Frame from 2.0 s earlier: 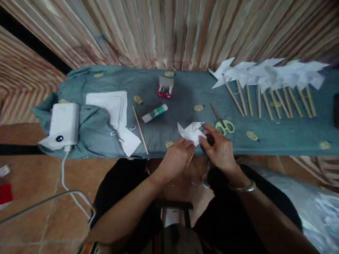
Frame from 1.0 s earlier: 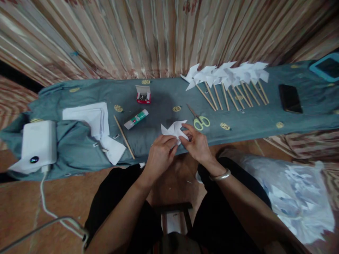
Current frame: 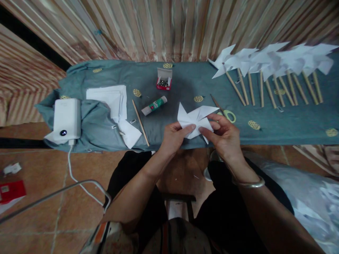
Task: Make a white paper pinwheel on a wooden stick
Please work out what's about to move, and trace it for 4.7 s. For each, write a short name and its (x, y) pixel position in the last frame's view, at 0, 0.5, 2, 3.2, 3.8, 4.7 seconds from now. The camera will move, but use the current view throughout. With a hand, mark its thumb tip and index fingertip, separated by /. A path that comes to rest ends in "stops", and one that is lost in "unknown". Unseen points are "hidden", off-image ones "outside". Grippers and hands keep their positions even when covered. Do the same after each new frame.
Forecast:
white paper pinwheel: (197, 122) (199, 125) (197, 125) (196, 125) (195, 125) (190, 122)
left hand: (198, 126)/(194, 125) (200, 129)/(196, 129) (197, 131)/(195, 128) (196, 130)/(194, 127) (196, 130)/(194, 127) (191, 124)/(187, 127)
right hand: (198, 129)/(205, 117) (198, 127)/(204, 119) (194, 127)/(200, 123) (195, 128)/(199, 122) (195, 128)/(198, 122) (192, 122)/(195, 119)

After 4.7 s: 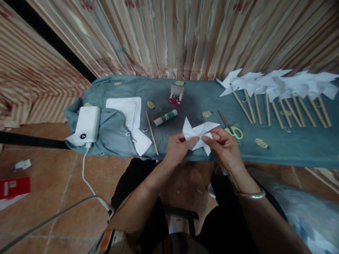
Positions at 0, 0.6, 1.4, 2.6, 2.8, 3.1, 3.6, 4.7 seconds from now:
white paper pinwheel: (200, 135) (177, 131) (171, 131) (176, 131) (174, 130) (172, 126) (188, 123) (196, 135)
small metal thumbtack: hidden hidden hidden (178, 93) (179, 92) hidden hidden (221, 139)
left hand: (201, 138)/(198, 140) (178, 133)/(175, 133) (171, 133)/(171, 134) (174, 133)/(175, 133) (174, 132)/(174, 132) (172, 128)/(171, 128) (191, 124)/(185, 122) (198, 136)/(194, 134)
right hand: (203, 136)/(206, 133) (185, 112)/(183, 112) (175, 97)/(175, 98) (179, 93)/(179, 95) (180, 92)/(181, 95) (197, 122)/(195, 122) (200, 133)/(194, 131) (220, 141)/(220, 140)

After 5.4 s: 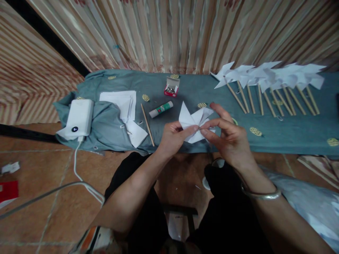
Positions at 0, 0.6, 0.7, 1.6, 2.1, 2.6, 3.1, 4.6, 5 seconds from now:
white paper pinwheel: (197, 125) (196, 126) (196, 126) (196, 128) (196, 128) (196, 128) (196, 129) (204, 127) (206, 127)
small metal thumbtack: (200, 128) (199, 128) (199, 128) (199, 131) (199, 131) (199, 132) (199, 132) (204, 127) (207, 127)
left hand: (202, 127)/(197, 128) (201, 128)/(196, 127) (202, 128)/(196, 128) (200, 131)/(198, 128) (200, 132)/(198, 129) (199, 133)/(197, 131) (202, 135)/(198, 131) (209, 128)/(201, 124) (209, 128)/(203, 127)
right hand: (201, 132)/(202, 131) (200, 131)/(201, 131) (201, 131)/(202, 132) (200, 132)/(202, 133) (201, 133)/(201, 134) (200, 134)/(201, 134) (200, 134)/(200, 134) (206, 127)/(213, 117) (210, 128)/(215, 117)

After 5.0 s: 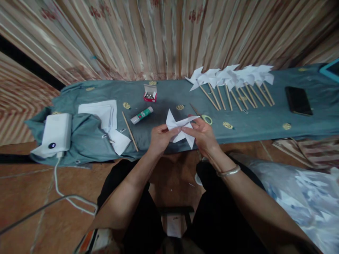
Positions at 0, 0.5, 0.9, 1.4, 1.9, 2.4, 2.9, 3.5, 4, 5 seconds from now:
white paper pinwheel: (181, 128) (181, 128) (181, 127) (180, 127) (179, 128) (179, 127) (181, 127) (188, 125) (182, 143) (175, 139)
wooden stick: (127, 133) (127, 133) (127, 133) (127, 133) (127, 133) (127, 133) (130, 133) (142, 120) (175, 173) (174, 150)
small metal thumbtack: (181, 128) (181, 129) (181, 129) (181, 129) (179, 130) (179, 127) (181, 127) (189, 125) (185, 142) hidden
left hand: (183, 129)/(179, 128) (182, 129)/(179, 127) (182, 129)/(179, 128) (182, 128)/(179, 128) (182, 131)/(177, 127) (151, 119)/(153, 119) (131, 129)/(127, 119) (146, 119)/(145, 116) (179, 154)/(177, 155) (176, 147)/(181, 150)
right hand: (181, 128)/(188, 118) (181, 129)/(186, 119) (180, 129)/(185, 120) (180, 129)/(184, 120) (179, 130)/(183, 120) (178, 128)/(183, 119) (182, 128)/(186, 118) (189, 127)/(193, 115) (186, 146)/(184, 129) (183, 141)/(178, 125)

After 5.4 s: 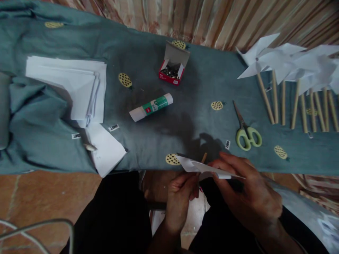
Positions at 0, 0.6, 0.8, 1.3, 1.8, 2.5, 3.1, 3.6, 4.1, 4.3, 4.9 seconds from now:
white paper pinwheel: (206, 169) (204, 168) (204, 168) (203, 167) (203, 163) (202, 157) (201, 155) stops
wooden stick: (199, 176) (204, 161) (205, 160) (206, 160) (203, 173) (197, 197) (196, 222) (199, 226) (202, 225) (202, 225) (201, 222)
left hand: (198, 174)/(203, 177) (197, 174)/(198, 189) (197, 175)/(198, 188) (197, 175)/(198, 187) (196, 175)/(198, 189) (201, 186)/(201, 175) (205, 195)/(203, 176) (209, 203)/(203, 180) (208, 200)/(203, 180) stops
right hand: (215, 171)/(223, 151) (215, 167)/(220, 149) (215, 168)/(219, 149) (214, 167)/(220, 146) (212, 163)/(215, 150) (205, 159)/(204, 143) (203, 159)/(205, 140) (201, 158)/(206, 140) (201, 158)/(205, 140) (201, 157)/(205, 140) (202, 156)/(204, 144)

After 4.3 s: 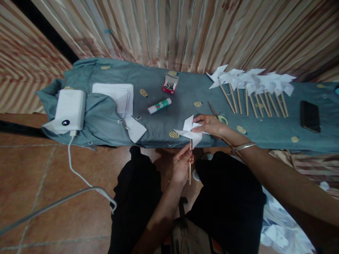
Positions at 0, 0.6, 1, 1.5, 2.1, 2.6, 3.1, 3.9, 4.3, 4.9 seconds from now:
left hand: (195, 150)/(192, 144) (195, 150)/(192, 144) (196, 150)/(192, 143) (196, 151)/(191, 143) (195, 150)/(191, 144) (195, 151)/(191, 145) (195, 150)/(194, 150) (193, 149)/(198, 151) stops

